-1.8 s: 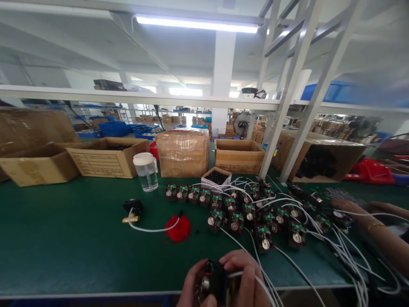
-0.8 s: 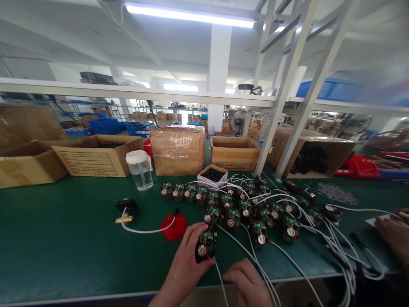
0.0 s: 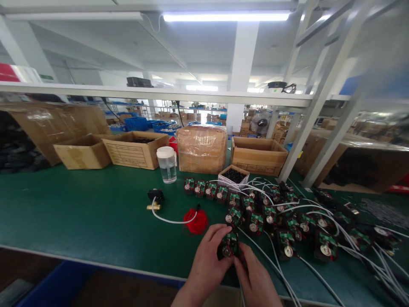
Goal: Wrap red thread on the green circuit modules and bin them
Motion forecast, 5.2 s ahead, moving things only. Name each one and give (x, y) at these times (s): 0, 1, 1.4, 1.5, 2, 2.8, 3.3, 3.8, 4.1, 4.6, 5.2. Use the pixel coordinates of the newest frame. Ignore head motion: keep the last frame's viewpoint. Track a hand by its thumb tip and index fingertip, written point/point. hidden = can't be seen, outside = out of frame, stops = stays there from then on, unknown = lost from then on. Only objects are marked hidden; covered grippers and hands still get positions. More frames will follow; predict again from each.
strand of red thread: hidden (188, 228) (198, 237) (202, 241) (220, 257) (215, 264) (220, 278) (230, 277) (226, 255) (227, 244) (228, 237)
left hand: (224, 259)/(233, 230) (190, 227)/(191, 232) (212, 213)/(209, 217) (217, 217)/(215, 217) (213, 230)/(228, 227) (211, 238)/(238, 237) (217, 261)/(239, 256) unknown
right hand: (237, 260)/(234, 246) (243, 263)/(238, 249) (245, 250)/(237, 245) (237, 249)/(229, 237) (236, 253)/(235, 258) (243, 247)/(238, 253) (242, 269)/(239, 277) (240, 275)/(237, 281) (237, 261)/(233, 265) (238, 247)/(235, 252) (238, 239)/(235, 243)

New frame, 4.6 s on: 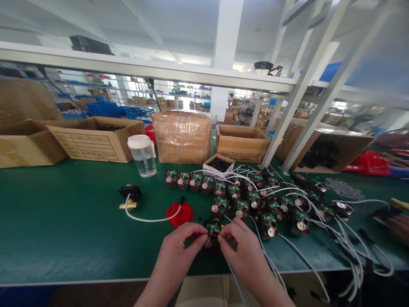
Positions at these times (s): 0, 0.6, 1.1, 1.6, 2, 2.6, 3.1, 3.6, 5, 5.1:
black module with green circuit board and white cable: (212, 235) (212, 235) (212, 235) (212, 235) (212, 236) (210, 242) stops
strand of red thread: (213, 236) (214, 228) (213, 224) (213, 225) (213, 224) hidden hidden hidden hidden hidden
left hand: (207, 236)/(209, 236) (205, 226)/(208, 227) (206, 223)/(207, 224) (208, 223)/(204, 221) (207, 224)/(210, 221) (204, 230)/(208, 227) (203, 233)/(208, 226) (208, 231)/(214, 232) (203, 231)/(209, 228) (203, 230)/(209, 228)
right hand: (224, 237)/(221, 242) (224, 229)/(221, 233) (223, 226)/(219, 231) (224, 226)/(219, 228) (223, 229)/(217, 226) (220, 233)/(215, 230) (218, 230)/(215, 233) stops

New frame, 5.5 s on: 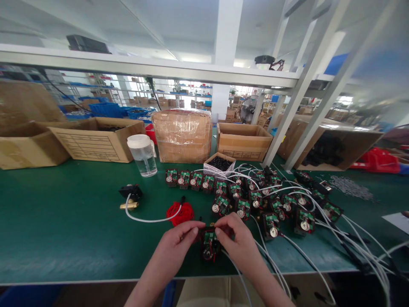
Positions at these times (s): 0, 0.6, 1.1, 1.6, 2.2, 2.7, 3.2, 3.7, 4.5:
left hand: (199, 229)/(207, 226) (202, 237)/(207, 227) stops
right hand: (220, 229)/(215, 230) (217, 231)/(210, 232) (213, 231)/(209, 232) stops

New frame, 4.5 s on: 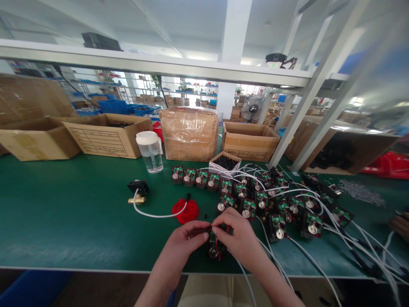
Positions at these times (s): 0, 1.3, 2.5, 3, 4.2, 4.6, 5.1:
right hand: (216, 228)/(212, 231) (230, 223)/(224, 222) (234, 230)/(227, 227) (221, 231)/(220, 231) (221, 231)/(216, 230) (222, 229)/(217, 230) (230, 234)/(226, 236)

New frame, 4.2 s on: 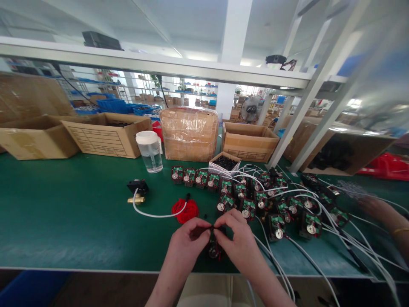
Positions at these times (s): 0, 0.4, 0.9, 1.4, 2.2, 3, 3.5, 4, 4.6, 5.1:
left hand: (211, 231)/(212, 229) (212, 230)/(211, 231) (213, 229)/(212, 231) (211, 230)/(212, 231) (210, 230)/(212, 231) (205, 236)/(212, 228) (205, 239)/(211, 229) (198, 246)/(206, 231) (208, 232)/(210, 230) (210, 229)/(210, 232)
right hand: (221, 230)/(216, 230) (222, 229)/(217, 230) (230, 233)/(226, 235) (224, 231)/(220, 238) (220, 230)/(218, 236) (219, 229)/(214, 231) (218, 231)/(215, 236) (217, 229)/(213, 234) (216, 228)/(213, 235) (223, 222)/(218, 225)

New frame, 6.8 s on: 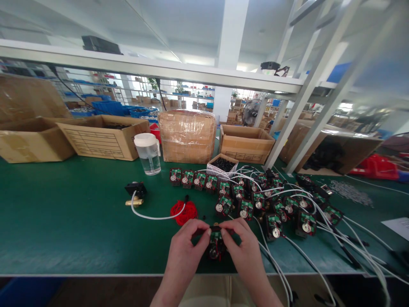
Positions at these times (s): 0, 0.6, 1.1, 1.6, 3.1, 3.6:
left hand: (208, 230)/(210, 233) (208, 232)/(209, 232) (207, 234)/(208, 231) (206, 255)/(208, 230) (203, 250)/(206, 233) unknown
right hand: (224, 231)/(219, 229) (228, 237)/(220, 227) (231, 254)/(221, 226) (229, 260)/(221, 226) (229, 251)/(226, 223) (235, 172)/(230, 172)

